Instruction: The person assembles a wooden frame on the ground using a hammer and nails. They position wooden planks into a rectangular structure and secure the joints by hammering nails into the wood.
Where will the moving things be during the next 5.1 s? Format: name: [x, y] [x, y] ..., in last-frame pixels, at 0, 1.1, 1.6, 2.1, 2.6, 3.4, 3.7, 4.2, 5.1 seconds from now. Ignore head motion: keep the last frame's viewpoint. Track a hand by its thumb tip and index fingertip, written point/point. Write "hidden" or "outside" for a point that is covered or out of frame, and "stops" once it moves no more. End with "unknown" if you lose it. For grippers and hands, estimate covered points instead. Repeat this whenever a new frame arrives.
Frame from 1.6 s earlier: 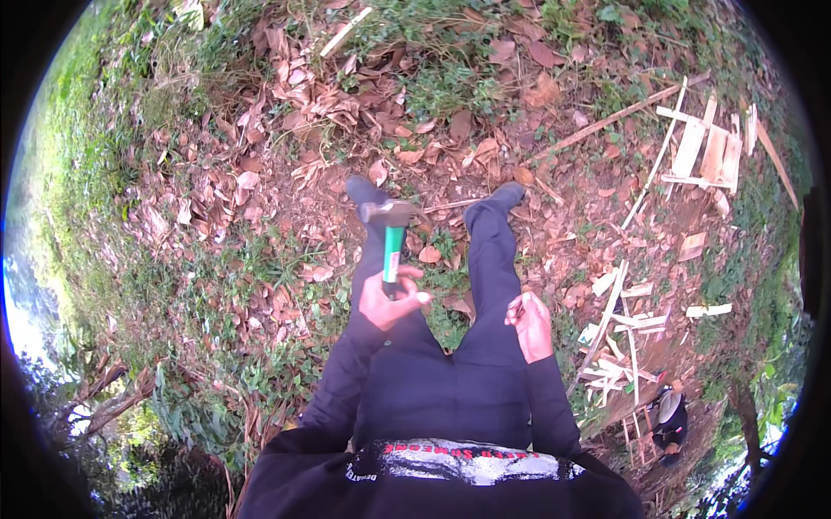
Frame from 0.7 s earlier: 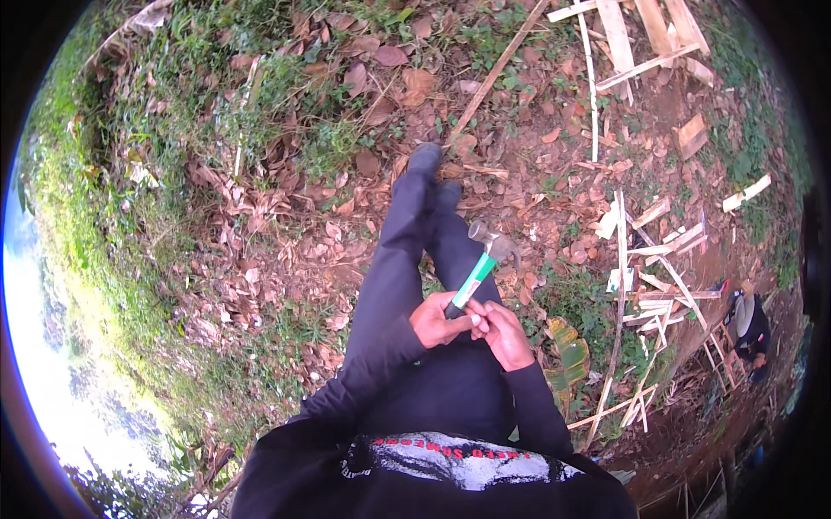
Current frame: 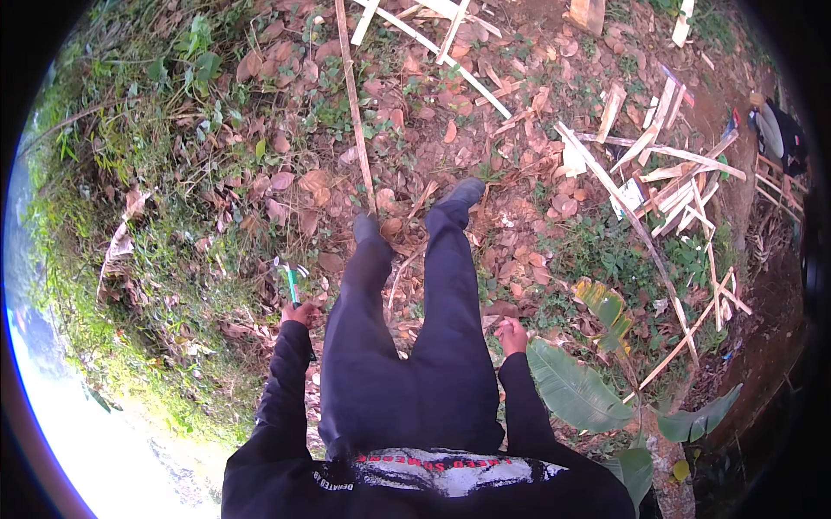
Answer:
claw hammer with green and black handle: [292, 287] [361, 195] [391, 104] [493, 19] [491, 32] outside outside outside outside
left hand: [310, 304]/[309, 305] [361, 216]/[350, 218] [402, 123]/[389, 129] [507, 32]/[494, 36] [510, 43]/[503, 49] outside outside outside outside
right hand: [505, 323]/[501, 323] [538, 305]/[535, 303] [579, 236]/[575, 237] [640, 148]/[639, 147] [668, 133]/[668, 141] [666, 41]/[666, 45] [668, 19]/[666, 20] outside outside

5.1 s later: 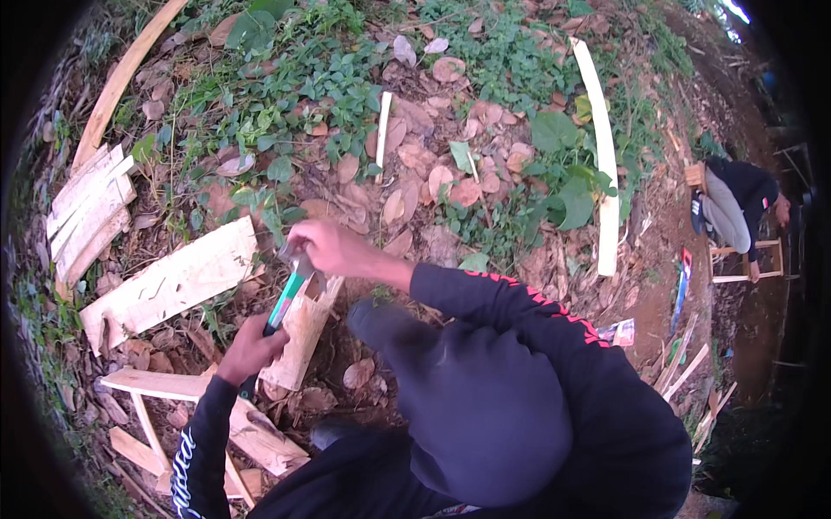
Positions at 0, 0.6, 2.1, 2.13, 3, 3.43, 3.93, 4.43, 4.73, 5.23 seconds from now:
claw hammer with green and black handle: [279, 314] [273, 365] [251, 302] [249, 307] [268, 371] [279, 373] [263, 388] [257, 395] stops
left hand: [285, 335]/[280, 341] [284, 377]/[284, 382] [257, 321]/[253, 329] [259, 326]/[256, 334] [278, 375]/[284, 367] [298, 375]/[285, 372] [279, 401]/[271, 404] [230, 461]/[207, 453] unknown
right hand: [304, 245]/[298, 245] [331, 303]/[323, 298] [336, 300]/[333, 302] [331, 305]/[329, 308] [296, 355]/[302, 359] [302, 357]/[309, 356] [299, 342]/[303, 343] stops

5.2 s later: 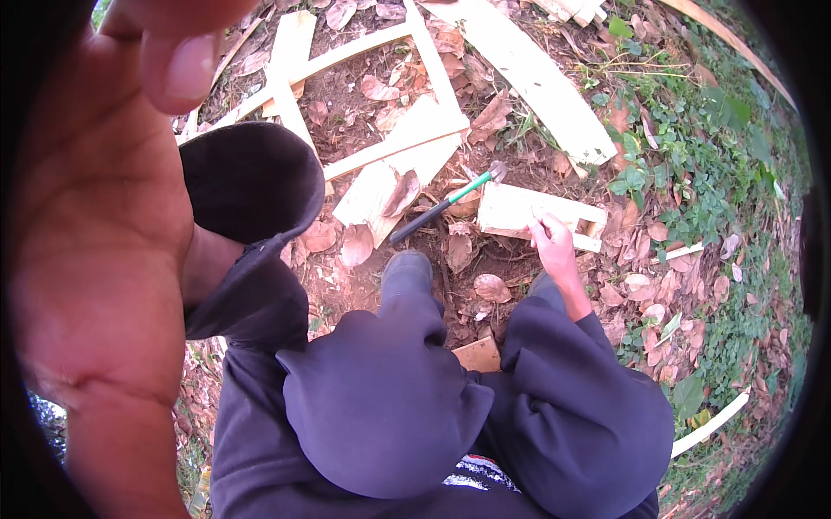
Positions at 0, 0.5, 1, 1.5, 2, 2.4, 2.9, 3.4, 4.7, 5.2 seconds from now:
right hand: [531, 222]/[528, 230] [530, 222]/[526, 226] [527, 222]/[523, 225] [528, 223]/[522, 228] [530, 223]/[522, 228] [528, 223]/[521, 227] [518, 224]/[516, 226] [525, 227]/[517, 225] [619, 213]/[620, 204] [605, 194]/[598, 189]

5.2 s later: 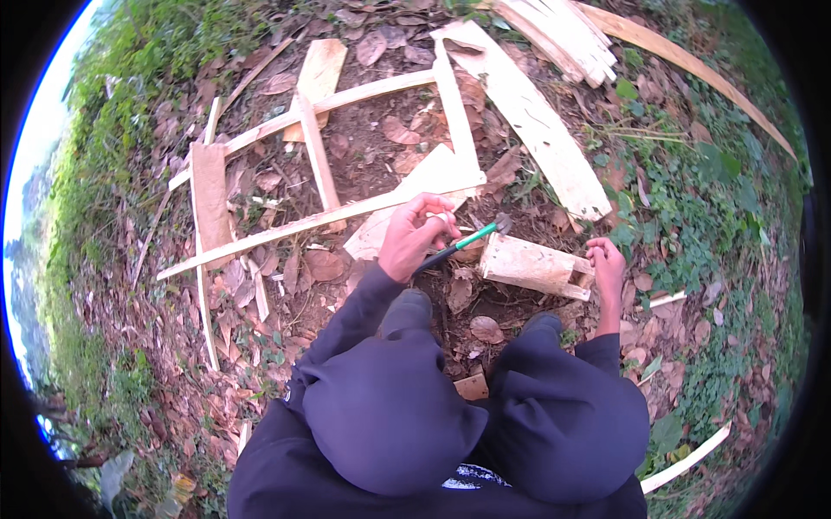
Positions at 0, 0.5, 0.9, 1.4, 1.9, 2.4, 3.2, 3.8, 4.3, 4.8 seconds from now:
ladder-like wooden frame: [318, 153] [318, 153] [318, 153] [326, 154] [325, 144] [354, 141] [362, 155] stops
left hand: [448, 218]/[455, 208] [393, 255]/[399, 252] [330, 266]/[326, 272] [335, 258]/[321, 252] [371, 220]/[357, 226] [389, 207]/[383, 197] [413, 231]/[406, 215] [397, 288]/[388, 283] [384, 287]/[378, 284] [387, 257]/[379, 253]
right hand: [598, 250]/[592, 245] [589, 220]/[584, 221] [499, 167]/[501, 158] [410, 210]/[394, 183] [418, 190]/[416, 177] [462, 183]/[460, 171] [483, 211]/[498, 203] [453, 260]/[460, 260] [403, 243]/[407, 240] [395, 246]/[397, 239]

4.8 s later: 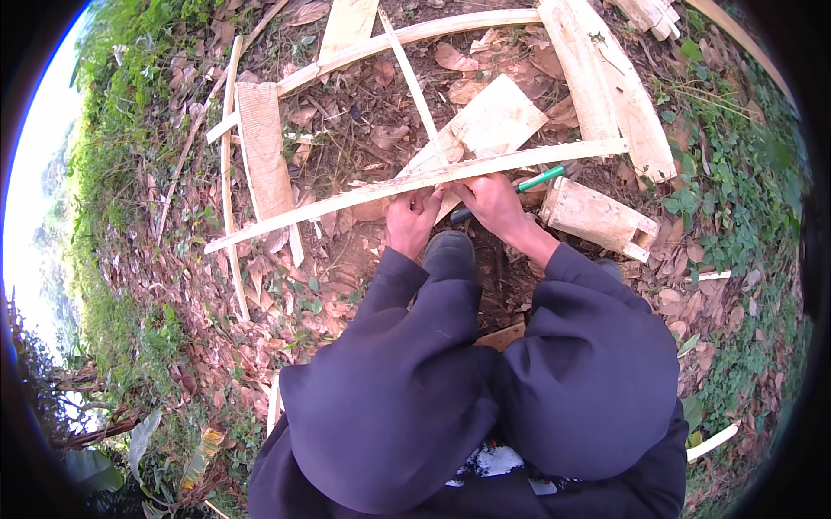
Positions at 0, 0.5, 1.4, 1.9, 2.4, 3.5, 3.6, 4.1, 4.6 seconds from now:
ladder-like wooden frame: [413, 86] [413, 86] [413, 86] [413, 86] [413, 88] [409, 94] [409, 93] [406, 94] [413, 104]
left hand: [440, 197]/[429, 193] [442, 204]/[425, 187] [421, 221]/[434, 206] [450, 231]/[434, 224] [464, 185]/[447, 162] [455, 191]/[447, 175] [454, 191]/[447, 176] [448, 191]/[446, 178] [415, 223]/[426, 215]
right hand: [451, 184]/[452, 177] [476, 197]/[480, 189] [507, 215]/[507, 209] [472, 188]/[462, 176] [466, 169]/[463, 183] [468, 166]/[461, 183] [467, 168]/[462, 184] [467, 169]/[469, 196] [499, 197]/[487, 196]

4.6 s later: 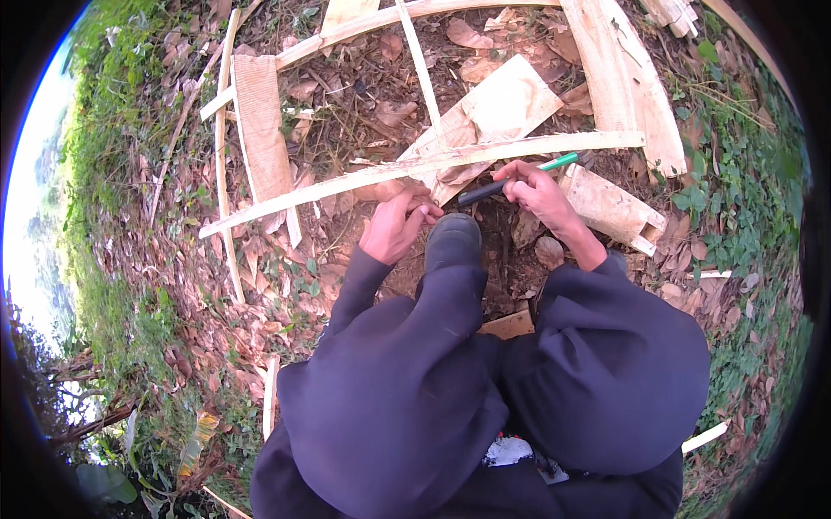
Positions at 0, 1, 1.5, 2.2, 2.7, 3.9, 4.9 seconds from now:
left hand: [420, 204]/[432, 195] [416, 151]/[418, 133] [433, 160]/[429, 142] [431, 153]/[426, 149] stops
right hand: [510, 180]/[497, 178] [512, 190]/[504, 188] [544, 212]/[531, 205] [566, 222]/[552, 213] [564, 223]/[551, 214] [638, 94]/[638, 84] [465, 152]/[464, 142]

